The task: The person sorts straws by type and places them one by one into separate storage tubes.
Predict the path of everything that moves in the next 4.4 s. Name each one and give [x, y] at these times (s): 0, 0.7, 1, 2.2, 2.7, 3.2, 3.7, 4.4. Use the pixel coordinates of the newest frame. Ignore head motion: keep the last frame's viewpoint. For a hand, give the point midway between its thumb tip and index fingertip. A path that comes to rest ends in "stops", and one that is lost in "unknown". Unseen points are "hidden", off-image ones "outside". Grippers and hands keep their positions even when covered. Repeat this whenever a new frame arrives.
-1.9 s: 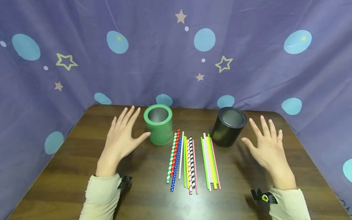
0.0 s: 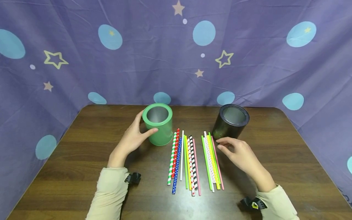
thick yellow straw: [214, 160] [214, 160] [214, 160] [213, 160] [214, 161] [215, 156] [209, 143] [198, 116]
right hand: [214, 144] [209, 159] [208, 159] [206, 149] [205, 152] [206, 148] [203, 134] [197, 110]

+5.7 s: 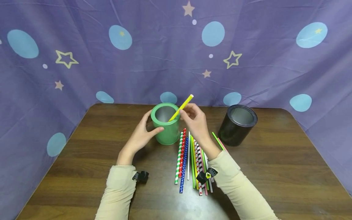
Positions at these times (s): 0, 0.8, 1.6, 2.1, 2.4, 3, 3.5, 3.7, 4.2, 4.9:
thick yellow straw: [181, 108] [175, 115] stops
white straw with small dots: [210, 157] [210, 157] [210, 157] [207, 157] [210, 157] [211, 154] [207, 145] [205, 140] [198, 125] [194, 109]
right hand: [176, 109] [186, 119] [202, 141] [202, 145] [203, 146] [205, 143] [202, 134] [200, 128] [196, 114] [196, 106]

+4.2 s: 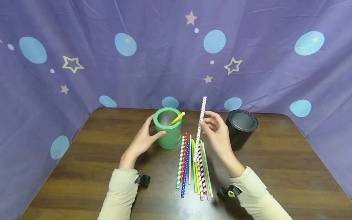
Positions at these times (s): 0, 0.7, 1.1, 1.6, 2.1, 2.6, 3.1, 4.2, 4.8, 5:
white straw with small dots: [200, 128] [196, 113] [192, 115] [180, 122] [173, 119] stops
right hand: [198, 118] [198, 110] [191, 114] [182, 122] [186, 129] [193, 143] [196, 154] stops

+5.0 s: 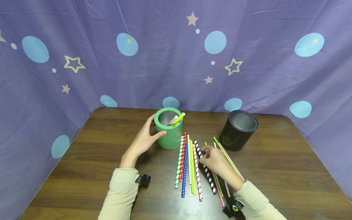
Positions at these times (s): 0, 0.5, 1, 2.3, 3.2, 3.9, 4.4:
black and white striped straw: [205, 167] [204, 157] [199, 140] [200, 112] [174, 121] stops
right hand: [197, 156] [199, 145] [198, 130] [201, 111] [188, 116] [189, 121] [194, 130]

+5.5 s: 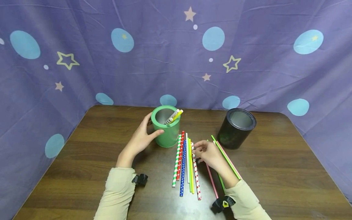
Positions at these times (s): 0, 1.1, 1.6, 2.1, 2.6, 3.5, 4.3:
white straw with red hearts: [196, 170] [198, 174] [200, 173] [200, 168] [199, 150] [199, 128] [184, 120]
right hand: [190, 150] [191, 157] [193, 157] [196, 149] [199, 136] [206, 129] [184, 120]

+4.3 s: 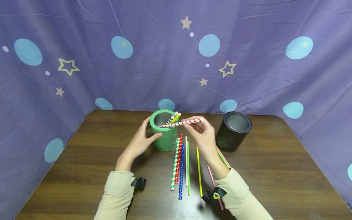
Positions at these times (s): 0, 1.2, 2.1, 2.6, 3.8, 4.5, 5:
white straw with red hearts: [181, 123] [170, 122] stops
blue straw with white stars: [181, 171] [181, 171] [181, 171] [180, 171] [185, 173] [189, 173] [194, 170]
right hand: [182, 123] [179, 134] [179, 147] [178, 153] [179, 154] stops

